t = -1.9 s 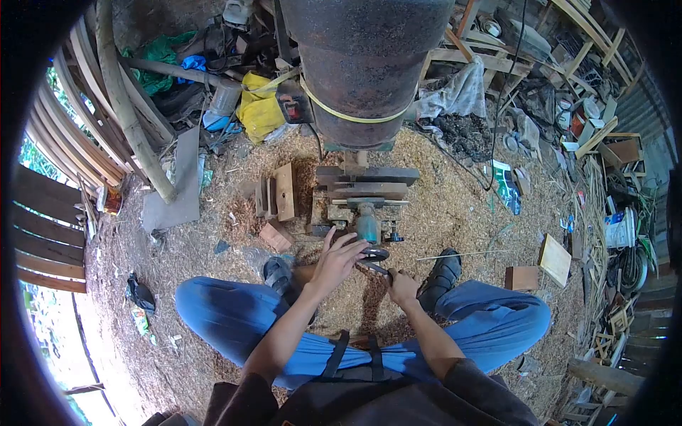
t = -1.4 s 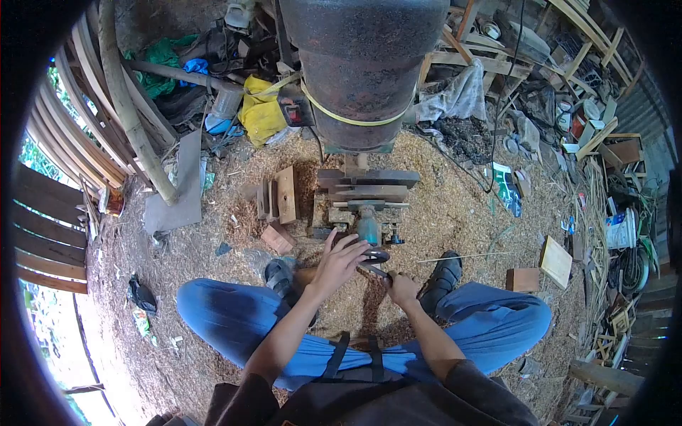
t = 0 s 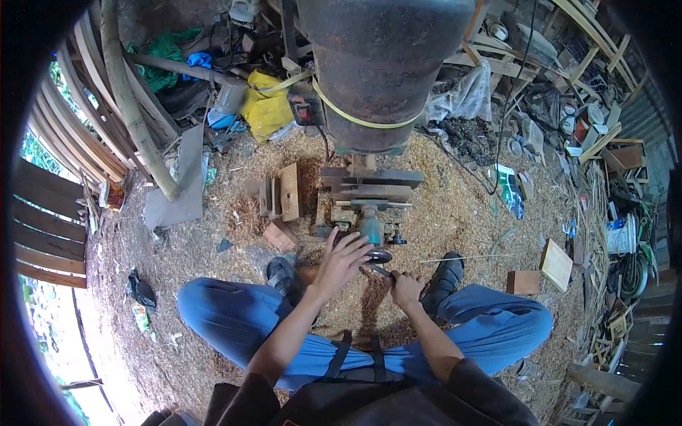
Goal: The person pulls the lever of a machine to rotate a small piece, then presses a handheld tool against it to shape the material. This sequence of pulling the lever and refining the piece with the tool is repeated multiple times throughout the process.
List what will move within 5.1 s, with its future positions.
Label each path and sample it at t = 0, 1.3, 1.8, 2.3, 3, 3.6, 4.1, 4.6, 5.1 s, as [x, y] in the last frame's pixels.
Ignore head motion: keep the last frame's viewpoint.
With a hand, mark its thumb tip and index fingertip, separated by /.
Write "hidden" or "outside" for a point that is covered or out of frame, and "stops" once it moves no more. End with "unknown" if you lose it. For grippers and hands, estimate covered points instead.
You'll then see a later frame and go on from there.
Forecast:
long green machine lever with black grip: hidden outside outside outside [544, 164] [469, 203] [453, 204] [446, 208] [443, 211]
left hand: [362, 258]/[371, 242] [301, 124]/[298, 92] [438, 161]/[447, 117] [436, 166]/[448, 131] [389, 200]/[419, 164] [387, 259]/[406, 242] [446, 274]/[468, 243] [456, 283]/[464, 257] [448, 283]/[460, 264]
right hand: [391, 282]/[395, 275] [449, 153]/[446, 136] [459, 21]/[466, 8] outside [550, 158]/[530, 186] [477, 305]/[469, 298] [476, 314]/[458, 311] [463, 323]/[446, 317] [455, 328]/[441, 324]

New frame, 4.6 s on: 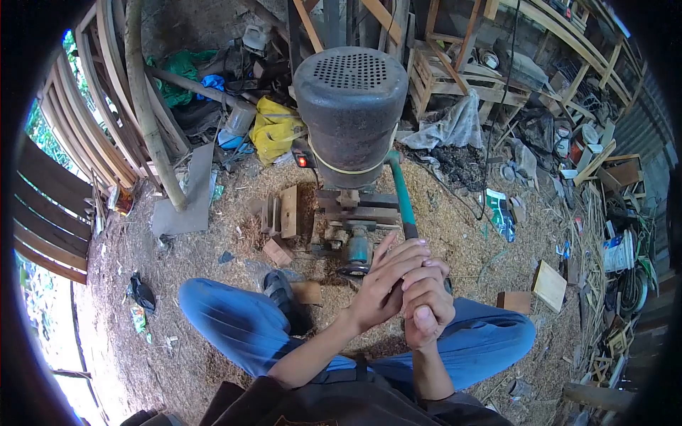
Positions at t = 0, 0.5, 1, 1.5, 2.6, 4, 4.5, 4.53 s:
long green machine lever with black grip: [408, 217] [407, 221] [405, 223] [405, 224] [443, 81] [420, 209] [409, 226] [410, 227]
left hand: [419, 283]/[423, 259] [414, 284]/[422, 266] [417, 292]/[421, 269] [417, 294]/[420, 270] [304, 225]/[309, 197] [348, 202]/[363, 166] [344, 201]/[353, 163] [342, 200]/[352, 163]
right hand: [416, 309]/[406, 309] [410, 315]/[404, 316] [407, 319]/[401, 319] [407, 321]/[399, 321] [463, 68]/[470, 36] [412, 299]/[417, 296] [396, 320]/[404, 316] [396, 320]/[403, 316]

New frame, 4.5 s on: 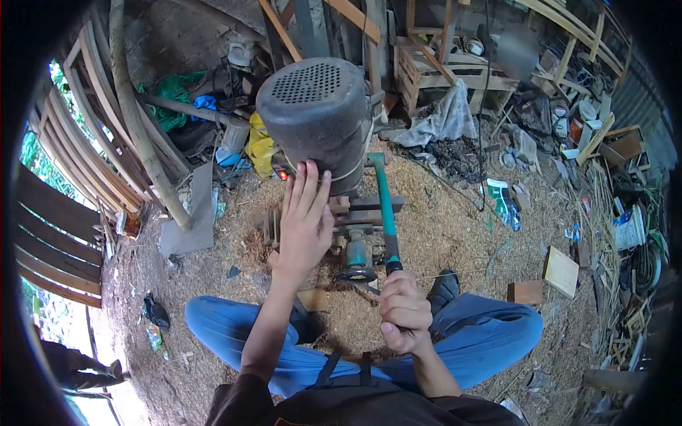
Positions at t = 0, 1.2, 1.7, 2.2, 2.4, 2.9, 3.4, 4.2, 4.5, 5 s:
long green machine lever with black grip: [390, 229] [386, 234] [386, 237] [386, 241] [386, 242] [386, 225] [397, 80] [361, 7] [361, 7] hidden
right hand: [379, 324]/[388, 320] [383, 335]/[384, 329] [382, 334]/[384, 328] [380, 330]/[384, 325] [380, 327]/[384, 324] [392, 285]/[390, 266] [401, 68]/[418, 31] [414, 220]/[411, 207] [394, 274]/[392, 264] [378, 301]/[388, 298]

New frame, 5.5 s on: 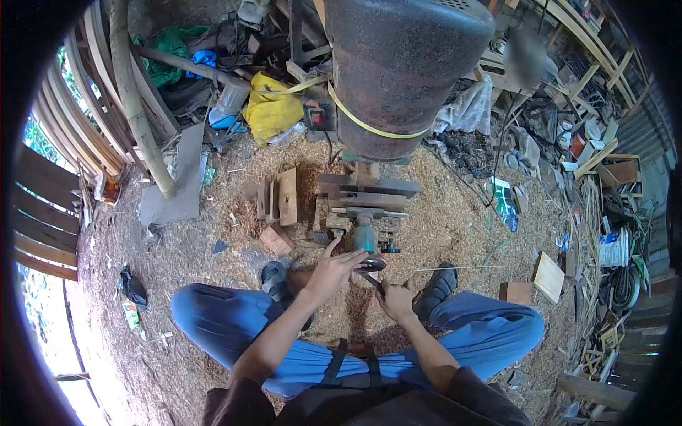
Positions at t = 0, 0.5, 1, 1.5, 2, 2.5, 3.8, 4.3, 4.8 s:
left hand: [352, 266]/[366, 254] [355, 267]/[364, 255] [348, 266]/[360, 256] [348, 265]/[360, 255] [349, 266]/[359, 255] [349, 266]/[360, 256] [349, 265]/[361, 255] [355, 267]/[362, 254] [339, 202]/[316, 161]
right hand: [378, 291]/[386, 288] [382, 293]/[389, 288] [384, 290]/[388, 286] [382, 290]/[386, 291] [385, 290]/[388, 288] [385, 289]/[388, 287] [382, 290]/[388, 289] [381, 291]/[386, 287] [406, 262]/[409, 255]

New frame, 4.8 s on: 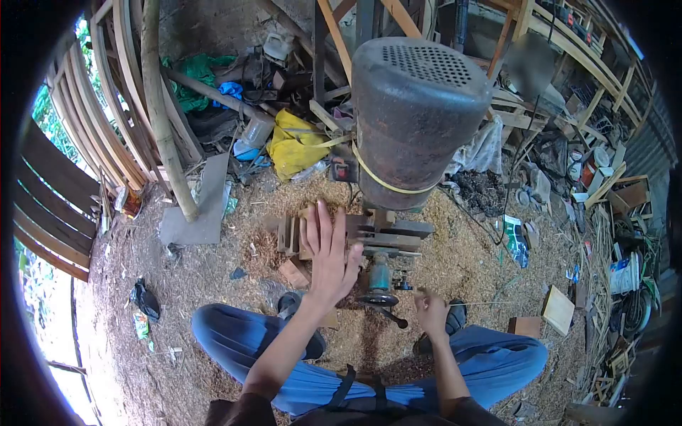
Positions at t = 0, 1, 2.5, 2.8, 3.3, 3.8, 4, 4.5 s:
long green machine lever with black grip: [461, 27] [461, 27] [508, 111] [514, 199] [485, 242] [463, 254] [460, 251] [456, 255]
left hand: [358, 244]/[339, 208] [387, 233]/[375, 193] [432, 232]/[445, 190] [414, 247]/[439, 202] [388, 263]/[403, 234] [445, 320]/[465, 283] [453, 321]/[471, 281] [455, 327]/[471, 292]
right hand: [416, 299]/[420, 292] [474, 147]/[474, 136] [525, 50]/[513, 76] [558, 197]/[530, 225] [490, 318]/[485, 314] [480, 347]/[465, 345] [483, 348]/[462, 344] [478, 352]/[457, 351]

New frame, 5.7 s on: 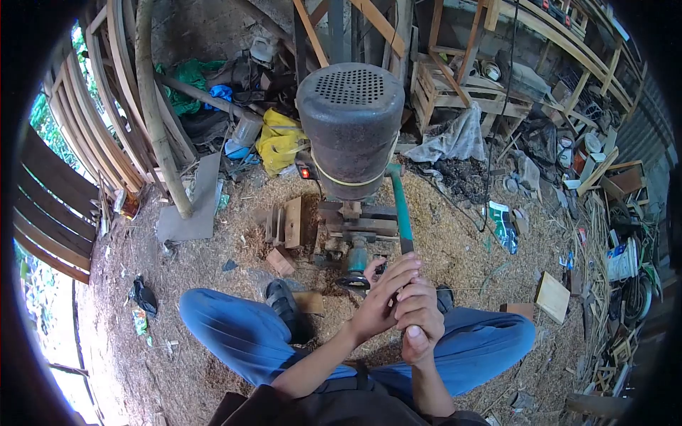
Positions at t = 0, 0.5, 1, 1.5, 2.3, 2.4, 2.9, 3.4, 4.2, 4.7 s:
long green machine lever with black grip: [405, 232] [404, 236] [403, 238] [402, 241] [433, 169] [437, 155] [434, 105] [408, 24] [408, 24] hidden
left hand: [415, 304]/[417, 271] [413, 305]/[414, 278] [412, 306]/[412, 280] [410, 308]/[410, 282] [336, 275]/[340, 243] [327, 266]/[329, 233] [324, 235]/[325, 199] [319, 205]/[308, 168] [342, 273]/[345, 256] [342, 283]/[346, 272]
right hand: [409, 328]/[397, 323] [407, 334]/[396, 330] [403, 334]/[392, 330] [403, 337]/[393, 332] [476, 211]/[456, 155] [477, 178]/[459, 123] [446, 99]/[473, 65] [431, 177]/[433, 160] [385, 296]/[387, 286] [378, 312]/[383, 306]

